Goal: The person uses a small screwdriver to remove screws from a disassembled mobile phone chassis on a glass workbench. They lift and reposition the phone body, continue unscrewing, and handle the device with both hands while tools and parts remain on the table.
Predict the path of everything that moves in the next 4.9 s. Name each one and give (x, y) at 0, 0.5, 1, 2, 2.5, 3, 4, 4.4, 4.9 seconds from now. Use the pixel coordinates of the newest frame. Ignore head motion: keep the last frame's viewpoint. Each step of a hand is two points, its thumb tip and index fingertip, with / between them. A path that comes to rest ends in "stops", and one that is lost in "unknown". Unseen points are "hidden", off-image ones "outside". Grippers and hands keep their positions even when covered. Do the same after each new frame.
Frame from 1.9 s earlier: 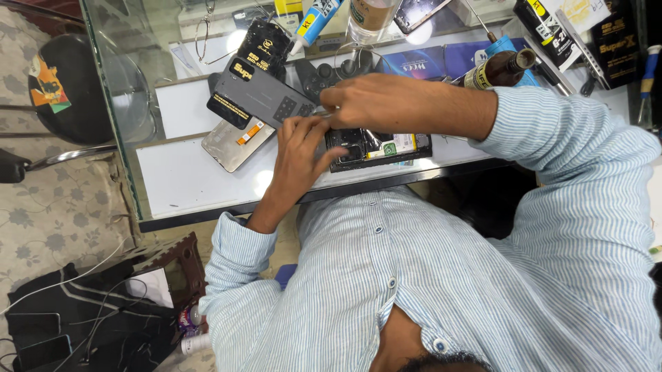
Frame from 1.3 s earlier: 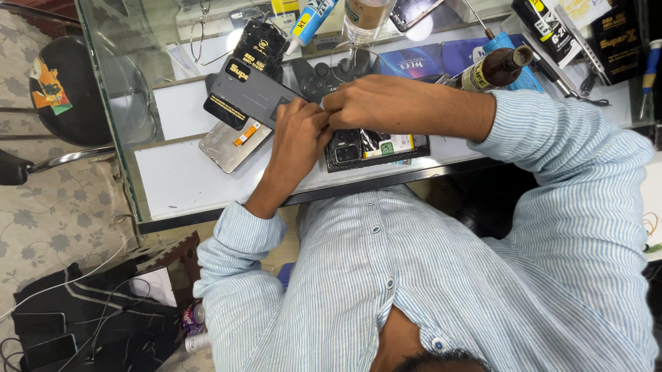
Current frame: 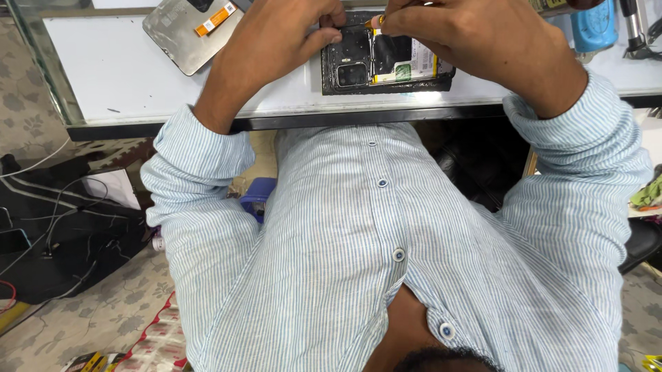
small orange screwdriver: (381, 21) (410, 40) (411, 64) (414, 63) (424, 56) (358, 48) hidden hidden hidden
opened black phone chassis: (385, 60) (386, 64) (386, 70) (386, 70) (386, 70) (371, 69) (370, 68) (373, 86) (378, 85)
left hand: (337, 38)/(333, 21) (340, 43)/(332, 35) (326, 45)/(328, 40) (340, 7)/(334, 2) (343, 5)/outside (340, 104)/(322, 25) (349, 99)/(327, 17) (353, 103)/(332, 28) (355, 102)/(337, 28)
right hand: (409, 26)/(397, 23) (422, 46)/(421, 42) (414, 65)/(419, 57) (418, 65)/(420, 58) (430, 58)/(436, 52) (376, 50)/(372, 45) (360, 43)/(350, 27) (359, 73)/(343, 62) (373, 66)/(364, 53)

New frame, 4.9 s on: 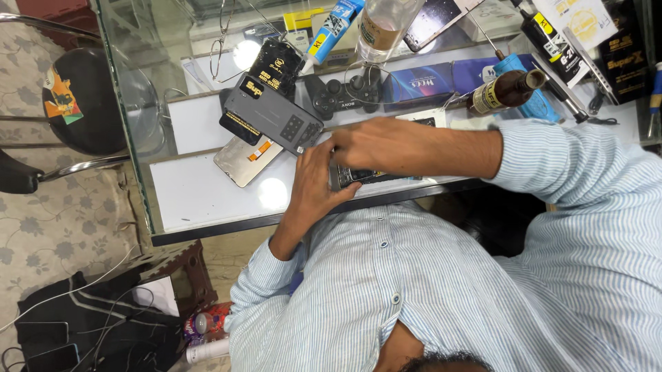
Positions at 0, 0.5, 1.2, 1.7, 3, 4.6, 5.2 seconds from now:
opened black phone chassis: (372, 172) (380, 167) (372, 172) (375, 167) (365, 155) (338, 168) (346, 172)
left hand: (358, 187)/(336, 138) (344, 163)/(342, 152) (338, 165)/(336, 159) (338, 163)/(333, 162) (323, 161)/(317, 154) (347, 185)/(339, 141) (354, 186)/(344, 144)
right hand: (361, 159)/(354, 152) (358, 162)/(344, 152) (360, 166)/(348, 160) (377, 164)/(358, 155) (389, 129)/(386, 126) (357, 163)/(356, 161) (353, 163)/(342, 162)

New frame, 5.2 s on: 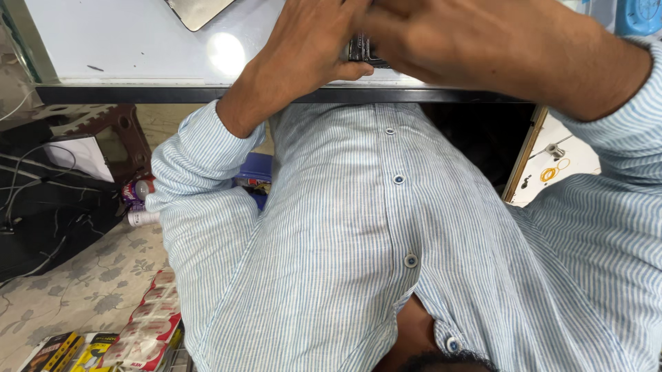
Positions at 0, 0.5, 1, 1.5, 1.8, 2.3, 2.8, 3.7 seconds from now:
opened black phone chassis: (364, 50) (374, 47) (417, 39) (403, 53) (399, 54) (402, 58) (398, 61) (392, 53)
left hand: (369, 73)/outside (366, 77)/(373, 1) (363, 79)/outside (363, 78)/outside (363, 78)/outside (362, 80)/(374, 0) (361, 82)/outside (355, 70)/outside

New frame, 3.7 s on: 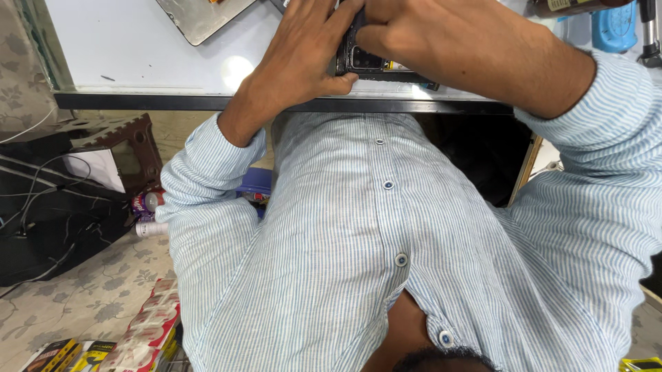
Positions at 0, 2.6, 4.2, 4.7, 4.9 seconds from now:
opened black phone chassis: (385, 62) (376, 52) (370, 44) (418, 12) (416, 12)
left hand: (350, 78)/outside (360, 83)/(350, 33) (371, 67)/(361, 24) (370, 70)/outside (368, 73)/outside
right hand: (388, 42)/(375, 34) (388, 71)/(387, 57) (413, 33)/(430, 29) (378, 73)/(389, 51) (390, 62)/(396, 52)

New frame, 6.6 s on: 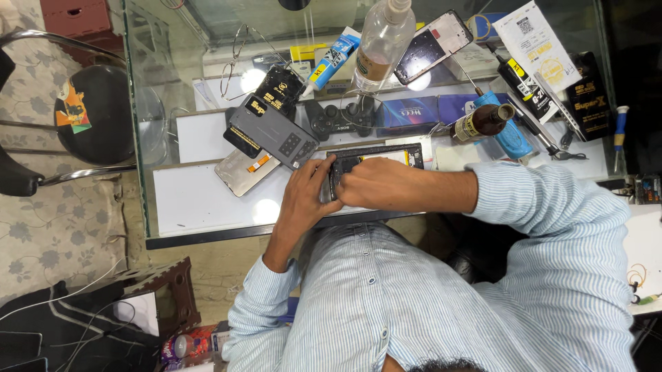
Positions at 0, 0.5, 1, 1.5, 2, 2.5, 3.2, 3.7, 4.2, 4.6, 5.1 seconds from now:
small orange screwdriver: hidden hidden (345, 175) (357, 167) (365, 171) (361, 184) hidden hidden (365, 186) stops
opened black phone chassis: (374, 161) (371, 163) (355, 166) (359, 178) (357, 175) (358, 178) (357, 176) (359, 176) (356, 181) stops
left hand: (342, 202)/(331, 156) (339, 203)/(329, 157) (342, 201)/(326, 156) (340, 200)/(321, 156) (331, 198)/(319, 167) (340, 201)/(323, 170) (345, 199)/(325, 163) (347, 200)/(329, 167) (348, 198)/(330, 168) (348, 198)/(330, 176) (347, 198)/(330, 177)
right hand: (356, 199)/(355, 192) (353, 200)/(355, 194) (362, 191)/(345, 188) (364, 174)/(358, 172) (375, 177)/(378, 172) (369, 188)/(373, 185) (377, 193)/(375, 188) (375, 190)/(387, 175) (384, 174)/(376, 170) (382, 186)/(371, 185) (387, 188)/(373, 183)

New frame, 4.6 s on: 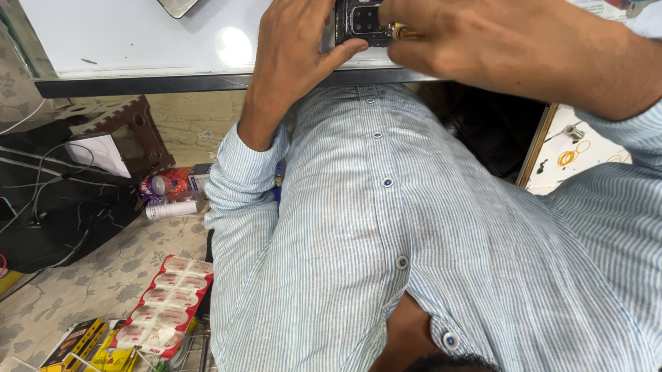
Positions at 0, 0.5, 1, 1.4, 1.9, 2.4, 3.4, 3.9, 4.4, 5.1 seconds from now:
small orange screwdriver: (401, 32) (404, 25) (436, 19) (459, 14) (467, 25) (512, 26) hidden hidden hidden (484, 12)
opened black phone chassis: (378, 19) (385, 18) (401, 15) (403, 20) (398, 31) stops
left hand: (363, 47)/(338, 4) (360, 47)/(337, 6) (373, 54)/(370, 12) (359, 46)/(355, 45) (352, 41)/(333, 49) (349, 48)/(335, 52) (360, 74)/(362, 16) (362, 76)/(371, 4) unknown

